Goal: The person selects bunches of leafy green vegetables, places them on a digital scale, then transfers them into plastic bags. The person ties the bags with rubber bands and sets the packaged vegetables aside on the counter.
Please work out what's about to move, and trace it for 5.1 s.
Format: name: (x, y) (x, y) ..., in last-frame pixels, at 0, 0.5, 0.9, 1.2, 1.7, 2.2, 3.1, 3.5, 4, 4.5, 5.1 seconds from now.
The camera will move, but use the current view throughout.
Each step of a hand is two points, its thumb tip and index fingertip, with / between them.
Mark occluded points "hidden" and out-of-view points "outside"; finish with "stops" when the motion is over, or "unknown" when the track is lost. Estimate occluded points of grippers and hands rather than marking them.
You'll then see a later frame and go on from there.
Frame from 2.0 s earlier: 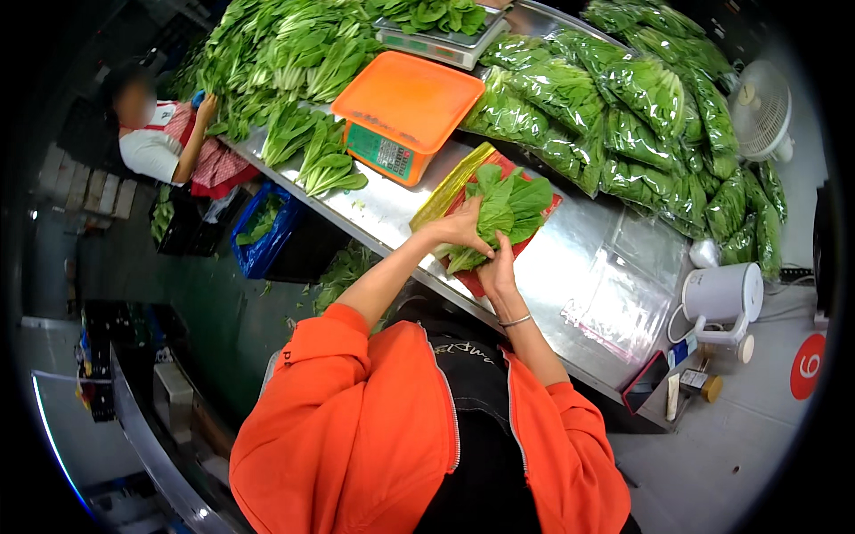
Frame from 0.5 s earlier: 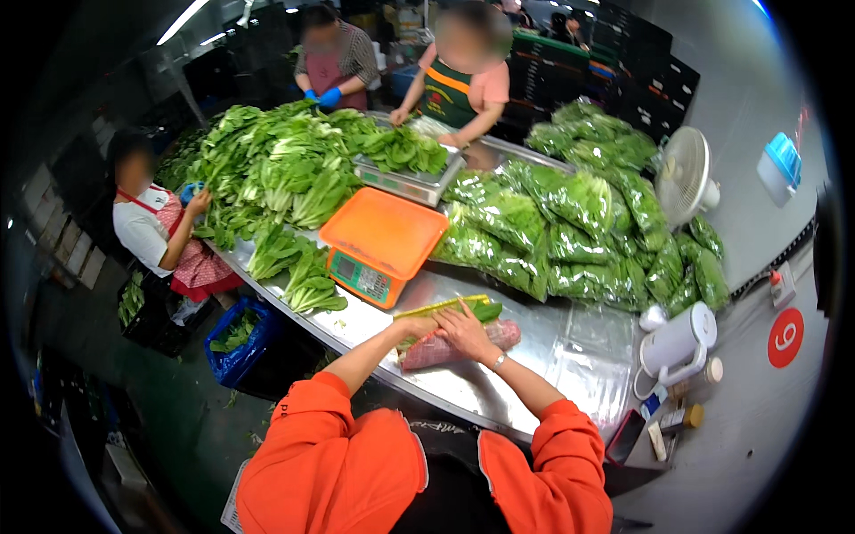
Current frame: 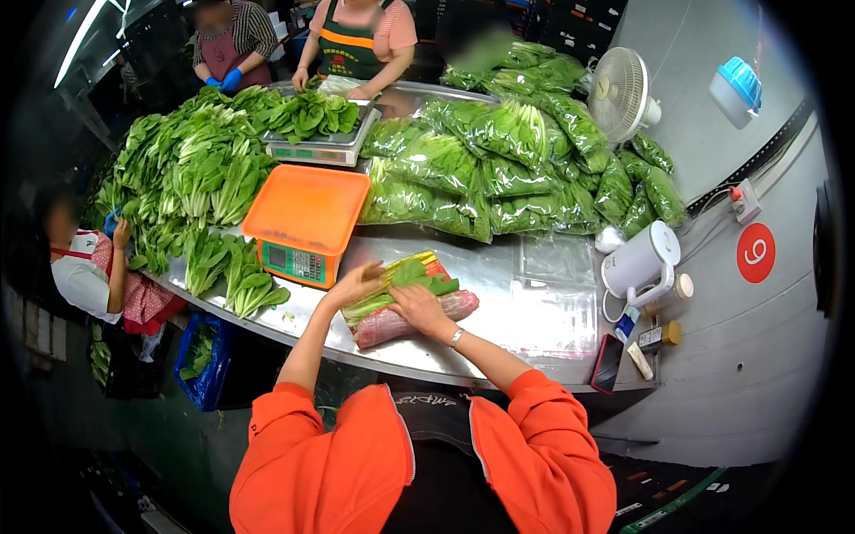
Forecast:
red and yellow wrapping sheet: (412, 310) (412, 301) (417, 305) (422, 307) (415, 298) (472, 301) (568, 399) (573, 406) (570, 401) (546, 387) (518, 369)
bunch of leafy greens: (412, 283) (410, 284) (427, 286) (438, 294) hidden hidden hidden hidden hidden hidden hidden
clear plastic bag: hidden hidden hidden hidden hidden hidden (554, 314) (555, 317) (555, 312) (551, 314) (527, 307)
left hand: (381, 288)/(379, 261) (390, 278)/(379, 279) (393, 315)/(386, 291) (409, 319)/(399, 293) (405, 310)/(378, 303) (473, 312)/(453, 276) (542, 349)/(546, 335) (551, 356)/(556, 344) (558, 343)/(555, 344) (547, 322)/(548, 320) (515, 320)/(520, 315)
right hand: (391, 307)/(392, 287) (393, 298)/(396, 280) (396, 307)/(399, 288) (403, 320)/(391, 275) (398, 274)/(403, 247) (469, 292)/(491, 265) (583, 388)/(593, 380) (590, 396)/(598, 389) (575, 391)/(600, 379) (537, 386)/(565, 349) (509, 353)/(535, 321)

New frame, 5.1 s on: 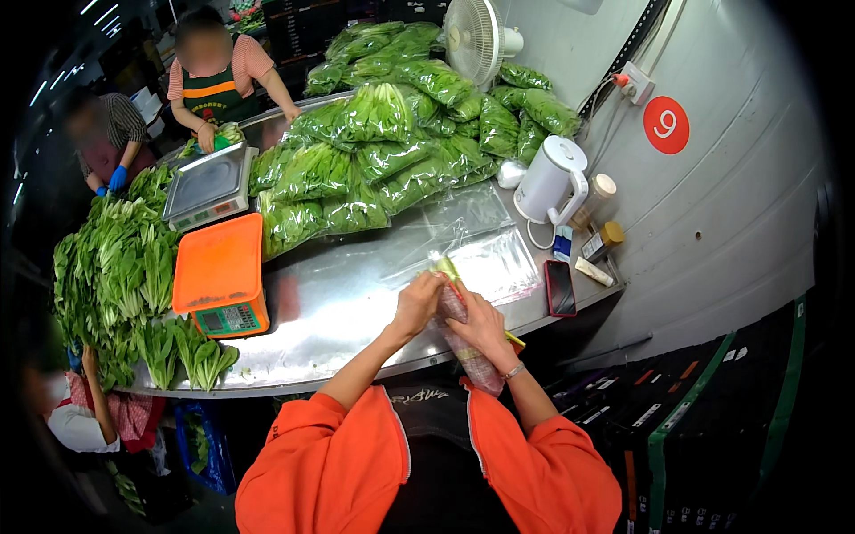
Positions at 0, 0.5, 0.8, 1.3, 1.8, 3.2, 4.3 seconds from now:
red and yellow wrapping sheet: (469, 331) (423, 309) (389, 315) (384, 309) (379, 313) (358, 311) (388, 291)
clear plastic bag: (448, 271) (396, 266) (360, 262) (361, 263) (357, 288) (344, 299) (372, 295)
left hand: (441, 288)/(444, 282) (397, 294)/(397, 289) (401, 288)/(407, 279) (368, 316)/(345, 293) (397, 336)/(402, 336) (435, 327)/(434, 318) (385, 302)/(369, 280)
right hand: (453, 320)/(463, 281) (419, 285)/(428, 262) (388, 292)/(394, 267) (376, 295)/(387, 256) (373, 302)/(374, 264) (351, 311)/(335, 282) (358, 292)/(362, 290)

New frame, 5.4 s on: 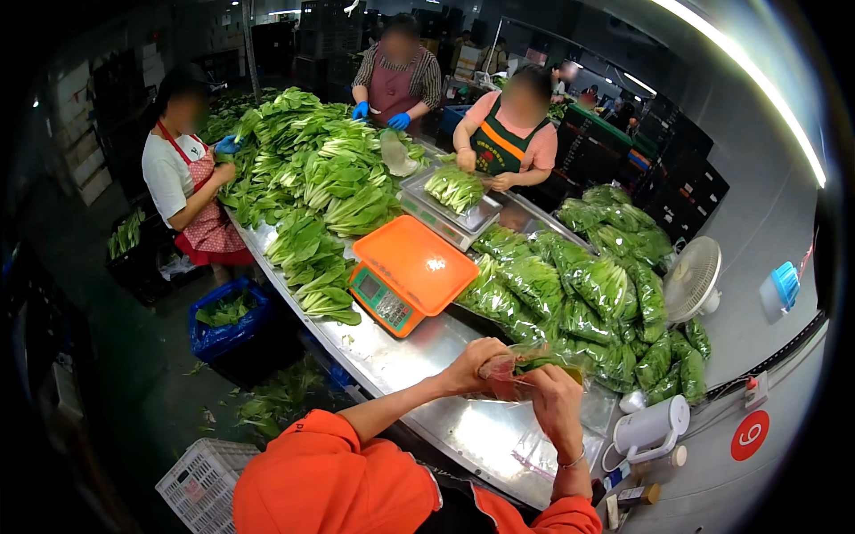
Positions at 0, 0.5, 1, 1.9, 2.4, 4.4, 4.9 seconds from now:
red and yellow wrapping sheet: (514, 374) (503, 394) (662, 428) (583, 451) stops
bunch of leafy greens: (537, 364) (523, 381) (510, 397) (507, 388) (501, 398) (480, 376) (480, 376)
clear plastic bag: (537, 370) (517, 393) (511, 394) (507, 388) (501, 398) (473, 388) (473, 387)
left hand: (507, 382)/(511, 355) (490, 396)/(503, 367) (491, 391)/(498, 366) (474, 361)/(476, 362) (457, 355)/(458, 358) (410, 416)/(407, 416) (404, 421)/(398, 427)
right hand: (528, 380)/(530, 380) (518, 392)/(523, 391) (706, 521)/(708, 524) (560, 400)/(555, 400) (565, 413)/(559, 414) (473, 435)/(477, 436) (403, 435)/(411, 430)

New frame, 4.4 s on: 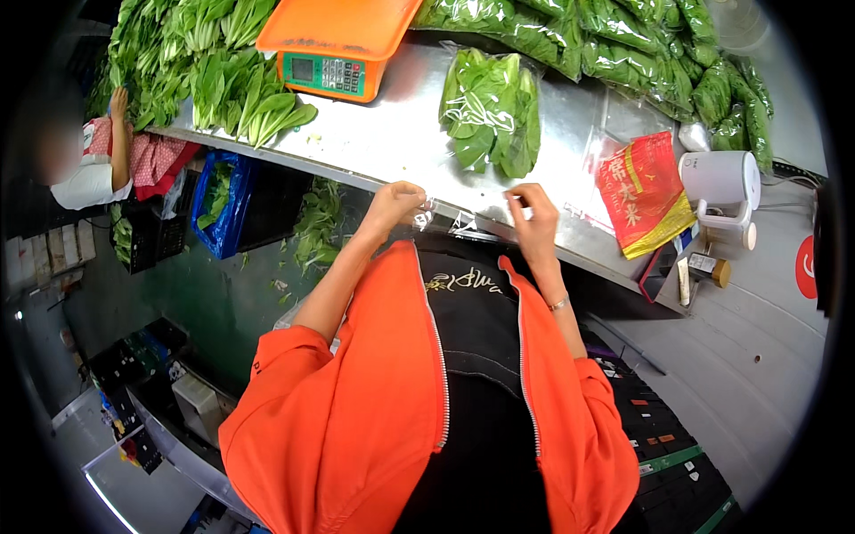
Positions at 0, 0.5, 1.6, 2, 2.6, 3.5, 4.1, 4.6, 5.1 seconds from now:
bunch of leafy greens: (490, 112) (486, 113) (493, 112) (497, 109) (490, 119) (493, 110) (489, 108) (479, 100) (503, 156)
clear plastic bag: (488, 131) (482, 131) (489, 132) (496, 122) (489, 122) (493, 110) (489, 108) (479, 100) (503, 156)
left hand: (424, 195)/(422, 195) (420, 205)/(417, 214) (411, 191)/(423, 177) (441, 159)/(442, 154) (426, 132)/(433, 140) (445, 84)/(450, 99) (444, 86)/(437, 91) (439, 74)/(435, 82) (508, 113)/(505, 101)
right hand: (509, 198)/(514, 198) (423, 228)/(428, 218) (552, 223)/(556, 216) (538, 189)/(540, 185) (538, 159)/(532, 152) (549, 107)/(532, 105) (529, 106)/(534, 111) (484, 88)/(509, 79) (532, 123)/(532, 128)

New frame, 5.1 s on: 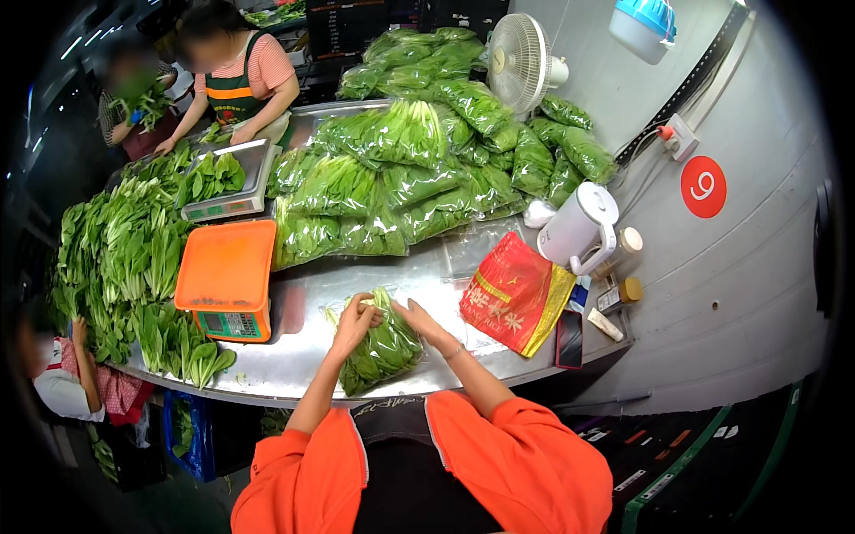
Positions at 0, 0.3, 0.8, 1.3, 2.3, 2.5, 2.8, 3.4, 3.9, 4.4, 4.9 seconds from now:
red and yellow wrapping sheet: (517, 294) (517, 294) (517, 294) (512, 289) (444, 309) stops
bunch of leafy greens: (377, 344) (363, 335) (555, 140) (568, 90) hidden hidden hidden hidden hidden hidden hidden
clear plastic bag: (377, 344) (363, 335) (555, 140) (568, 90) hidden hidden hidden hidden hidden hidden hidden
bunch of leafy greens: (162, 336) (162, 336) (162, 336) (162, 336) (162, 336) (162, 336) (167, 334) (165, 334) (157, 343) (148, 284) (210, 233)
left hand: (367, 309)/(363, 299) (318, 329)/(306, 317) (358, 341)/(348, 328) (371, 348)/(360, 334) (166, 370)/(150, 373) (161, 350)/(143, 353) (166, 348)/(161, 344) (168, 352)/(161, 328) (161, 362)/(162, 348) (159, 316)/(153, 296) (203, 263)/(206, 252)
right hand: (389, 306)/(399, 305) (391, 334)/(391, 316) (603, 163)/(602, 156) (476, 268)/(504, 239) (255, 368)/(250, 359) (188, 373)/(197, 367) (177, 362)/(193, 362) (170, 349)/(185, 352) (165, 358)/(185, 342) (156, 310)/(164, 294) (228, 252)/(237, 249)

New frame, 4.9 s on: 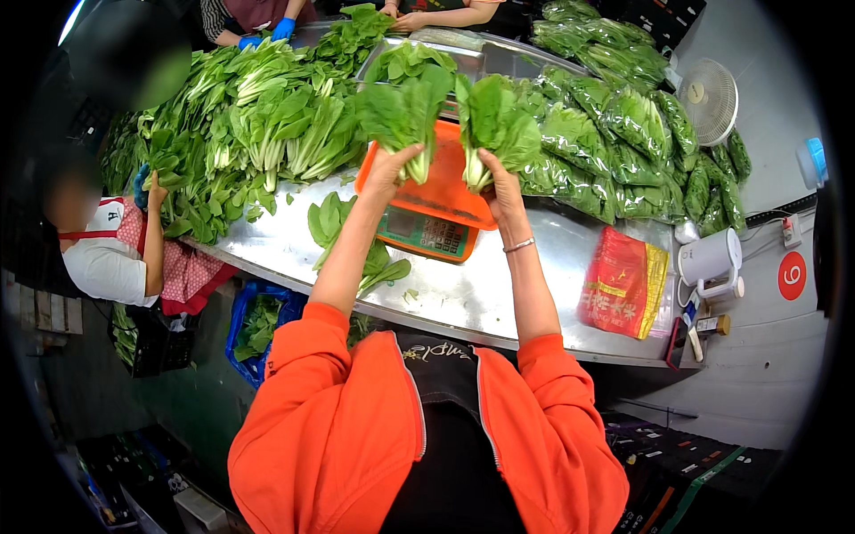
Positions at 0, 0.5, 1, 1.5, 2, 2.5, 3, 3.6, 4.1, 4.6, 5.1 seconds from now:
red and yellow wrapping sheet: (623, 283) (623, 283) (623, 283) (575, 265) (564, 266) stops
bunch of leafy greens: (449, 123) (448, 153) stops
single bok choy stalk: hidden hidden hidden (311, 237) (304, 231) (414, 140) (408, 147) (408, 147) (405, 140) (403, 151) (403, 150)
left hand: (423, 152)/(419, 141) (425, 172)/(387, 177) (347, 186)/(318, 183) (324, 274)/(315, 259) (310, 263)/(309, 259) (420, 175)/(404, 161) (367, 193)/(358, 185) (397, 192)/(386, 183) (407, 191)/(403, 187) (267, 275)/(245, 270) (333, 269)/(318, 266)
right hand: (477, 154)/(475, 154) (470, 177)/(493, 192) (577, 236)/(593, 242) (550, 278)/(570, 273) (488, 277)/(493, 268) (503, 290)/(507, 282) (503, 272)/(504, 263) (451, 152)/(448, 145) (403, 163)/(404, 157) (406, 162)/(406, 157) (416, 263)/(416, 258)

